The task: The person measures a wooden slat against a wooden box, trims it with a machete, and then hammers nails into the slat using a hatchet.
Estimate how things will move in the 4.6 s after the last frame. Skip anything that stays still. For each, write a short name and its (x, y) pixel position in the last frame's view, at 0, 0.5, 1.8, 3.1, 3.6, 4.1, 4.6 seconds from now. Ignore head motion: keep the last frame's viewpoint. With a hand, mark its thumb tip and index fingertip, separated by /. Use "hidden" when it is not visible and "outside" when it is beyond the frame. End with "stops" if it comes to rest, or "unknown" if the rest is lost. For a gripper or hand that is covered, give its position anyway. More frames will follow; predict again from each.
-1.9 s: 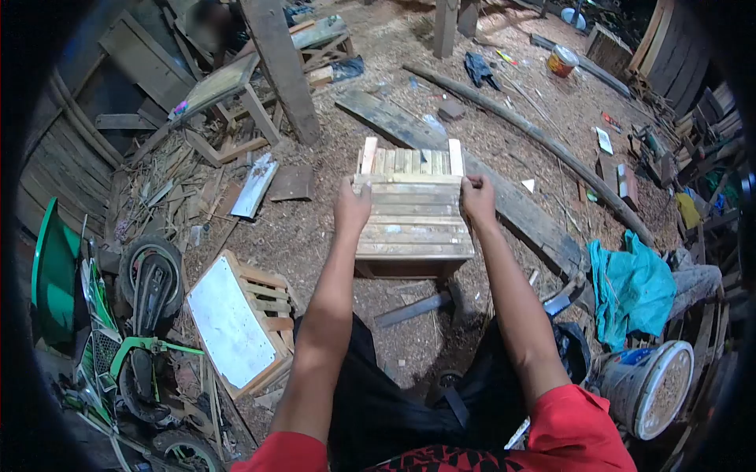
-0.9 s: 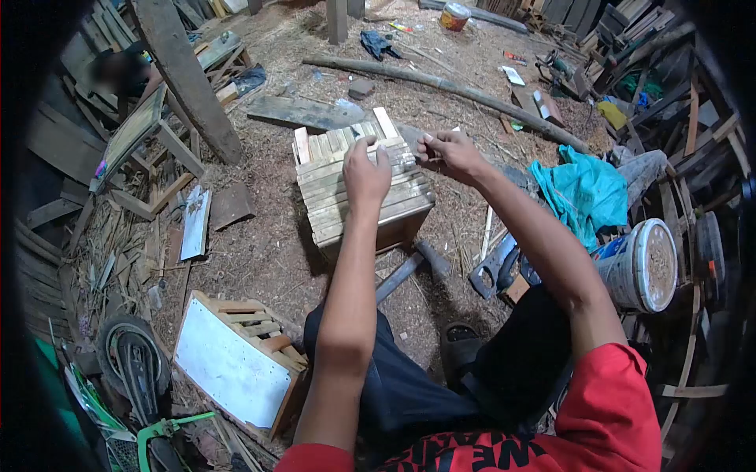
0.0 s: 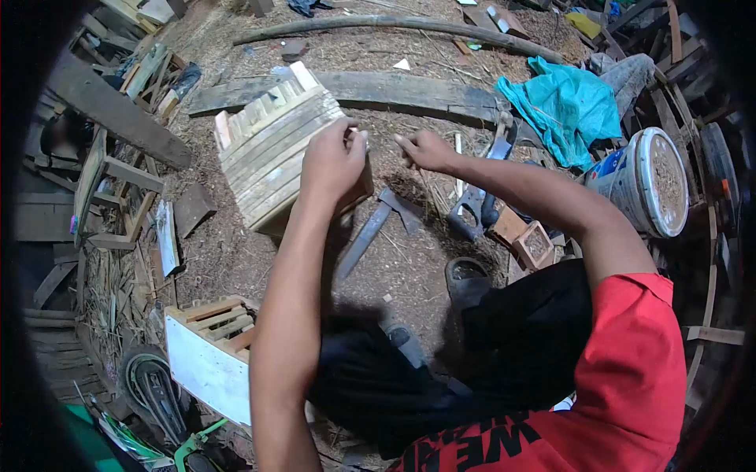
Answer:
dark metal hatchet: (380, 217) (380, 217) (380, 217) (403, 211) (406, 200) (437, 191) (435, 171)
left hand: (361, 134)/(353, 125) (483, 144)/(481, 137) (498, 177)/(499, 171) (409, 179)/(409, 174) (406, 163)/(405, 159) (414, 137)/(422, 141) (404, 132)/(413, 135)
right hand: (391, 138)/(407, 160) (527, 176)/(532, 180) (541, 188)/(541, 193) (403, 219)/(412, 195) (415, 205)/(423, 184) (456, 171)/(450, 140) (434, 179)/(439, 161)

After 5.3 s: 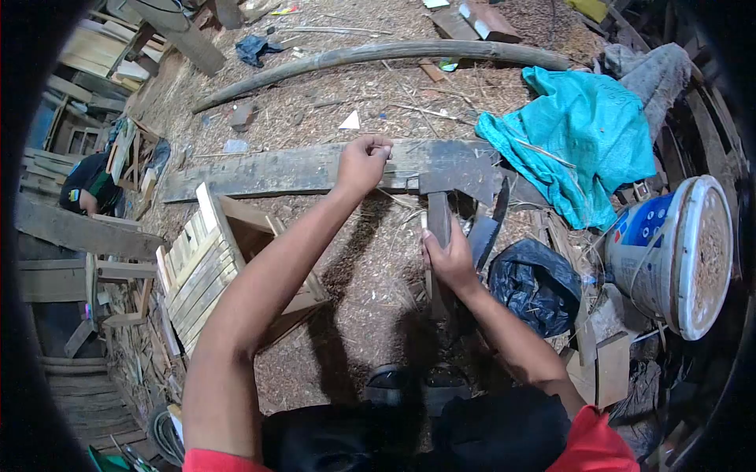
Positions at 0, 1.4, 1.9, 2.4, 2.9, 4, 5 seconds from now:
pale wooden slat: (191, 262) (191, 262) (191, 262) (191, 262) (191, 262) (187, 273) (154, 246)
dark metal hatchet: (441, 203) (381, 178) (380, 165) (403, 175) (328, 246) stops
left hand: (388, 149)/(387, 148) (384, 179)/(382, 171) (385, 179)/(384, 171) (386, 174)/(383, 167) (343, 175)/(348, 170) (200, 255)/(196, 246) (125, 279)/(129, 278)
right hand: (428, 230)/(433, 221) (410, 204)/(417, 190) (405, 203)/(415, 189) (410, 199)/(428, 182) (369, 174)/(366, 163) (206, 222)/(210, 222) (178, 216)/(181, 218)

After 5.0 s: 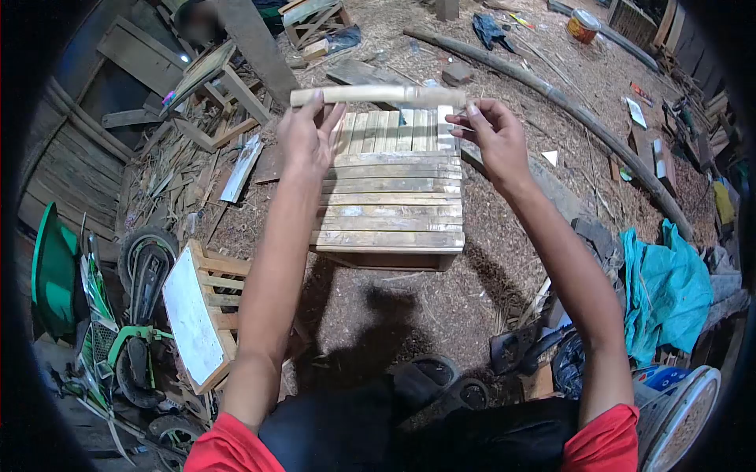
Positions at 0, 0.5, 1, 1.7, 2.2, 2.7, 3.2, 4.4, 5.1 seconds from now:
pale wooden slat: (378, 96) (381, 140) (386, 141) (389, 145) (373, 146) (372, 146) (373, 146) (376, 146) (364, 153)
dark metal hatchet: (594, 242) (594, 242) (594, 242) (594, 242) (594, 242) (594, 242) (594, 242) (587, 260) (573, 213)
left hand: (320, 90)/(318, 93) (309, 144)/(309, 153) (314, 145)/(312, 145) (318, 146)/(310, 140) (428, 149)/(425, 135) (430, 146)/(429, 136) (430, 146)/(429, 137) (448, 141)/(442, 136) (448, 115)/(446, 107)
right hand: (471, 105)/(464, 108) (453, 126)/(450, 134) (460, 132)/(460, 131) (468, 132)/(467, 132) (457, 128)/(459, 124) (461, 128)/(461, 126) (452, 135)/(454, 131) (564, 237)/(573, 227) (551, 207)/(563, 209)

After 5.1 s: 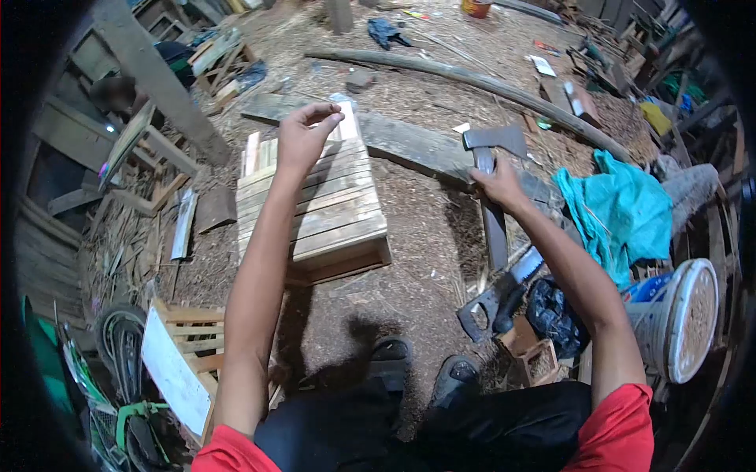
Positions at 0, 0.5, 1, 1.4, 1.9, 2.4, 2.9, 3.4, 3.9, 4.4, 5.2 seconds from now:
pale wooden slat: (278, 171) (287, 165) (287, 166) (286, 165) (286, 165) (286, 164) (289, 165) (289, 166) (283, 168) (285, 167) (301, 161)
dark metal hatchet: (488, 168) (416, 140) (403, 120) (350, 87) (349, 79) (351, 65) (348, 71) (345, 87) (372, 92) (375, 102) (460, 217)
left hand: (341, 117)/(339, 110) (350, 138)/(349, 132) (349, 140)/(347, 138) (347, 142)/(345, 139) (348, 139)/(345, 136) (348, 141)/(346, 138) (339, 141)/(333, 142) (340, 144)/(334, 145) (338, 152)/(340, 141) (348, 152)/(350, 142) (421, 201)/(425, 191)
right hand: (469, 171)/(482, 170) (400, 153)/(420, 139) (388, 137)/(404, 120) (381, 131)/(380, 111) (383, 120)/(381, 100) (378, 115)/(375, 96) (371, 124)/(375, 104) (375, 131)/(373, 112) (384, 136)/(391, 116) (378, 148)/(387, 119) (432, 220)/(444, 211)

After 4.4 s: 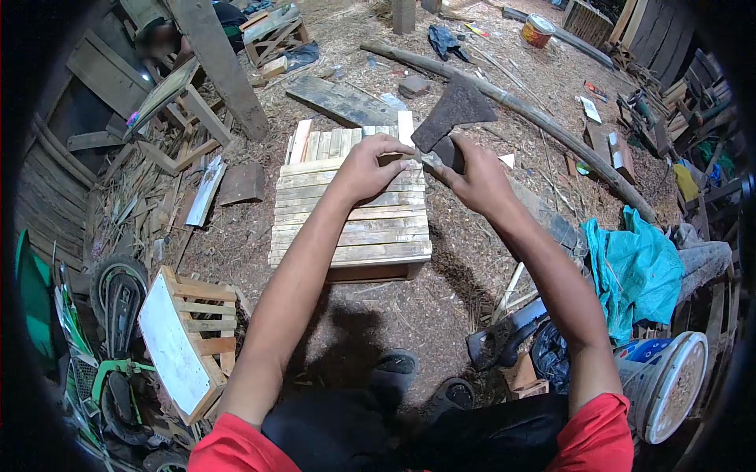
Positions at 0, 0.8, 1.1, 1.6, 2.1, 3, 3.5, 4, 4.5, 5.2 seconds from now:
slatted wooden box: (351, 204) (351, 204) (351, 204) (351, 204) (351, 204) (350, 202) (423, 147) (501, 126) (509, 124) (510, 122)
pale wooden slat: (335, 164) (353, 161) (353, 161) (353, 161) (353, 161) (353, 161) (434, 102) (523, 94) (528, 93) (520, 91)
dark metal hatchet: (451, 125) (491, 248) (489, 260) (488, 280) stops
left hand: (407, 166)/(410, 155) (477, 237)/(483, 229) (459, 286)/(461, 280) (447, 263)/(437, 242) (464, 266)/(465, 245) (285, 166)/(302, 182) (343, 93)/(370, 112) (473, 57)/(468, 81) (497, 62)/(472, 46) (568, 111)/(560, 94)
right hand: (440, 170)/(453, 142) (465, 245)/(477, 238) (480, 272)/(491, 257) (442, 238)/(437, 234) (461, 228)/(462, 220) (415, 178)/(413, 182) (509, 145)/(508, 148) (573, 137)/(572, 141) (571, 127)/(568, 133) (590, 122)/(589, 124)

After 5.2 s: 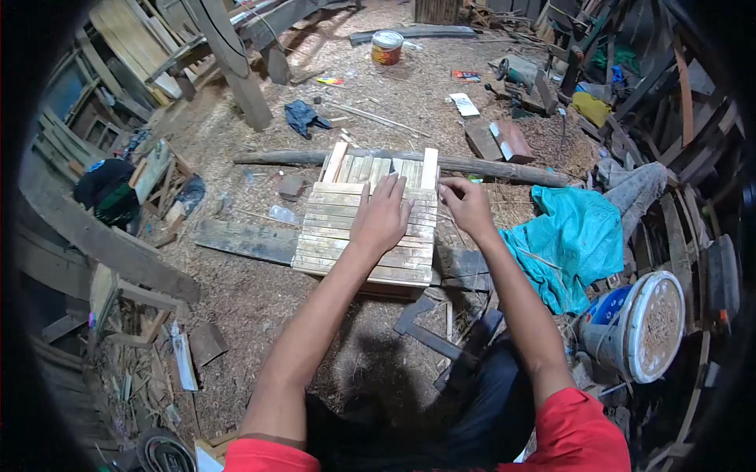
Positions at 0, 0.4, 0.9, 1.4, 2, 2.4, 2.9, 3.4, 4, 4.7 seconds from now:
dark metal hatchet: (425, 333) (425, 333) (425, 333) (437, 342) (426, 339) (475, 278) (492, 226) (488, 219) (458, 157) (455, 168)
left hand: (411, 202)/(399, 180) (413, 213)/(418, 199) (468, 302)/(471, 291) (443, 312)/(444, 309) (461, 278)/(465, 271) (425, 182)/(423, 183) (426, 183)/(424, 184) (431, 193)/(427, 189) (427, 194)/(425, 190) (424, 194)/(424, 190)
right hand: (442, 187)/(442, 186) (456, 222)/(455, 224) (476, 294)/(474, 297) (447, 329)/(453, 331) (426, 350)/(430, 344) (463, 307)/(483, 293) (483, 250)/(497, 244) (475, 250)/(492, 240) (465, 209)/(472, 167) (472, 227)/(468, 181)

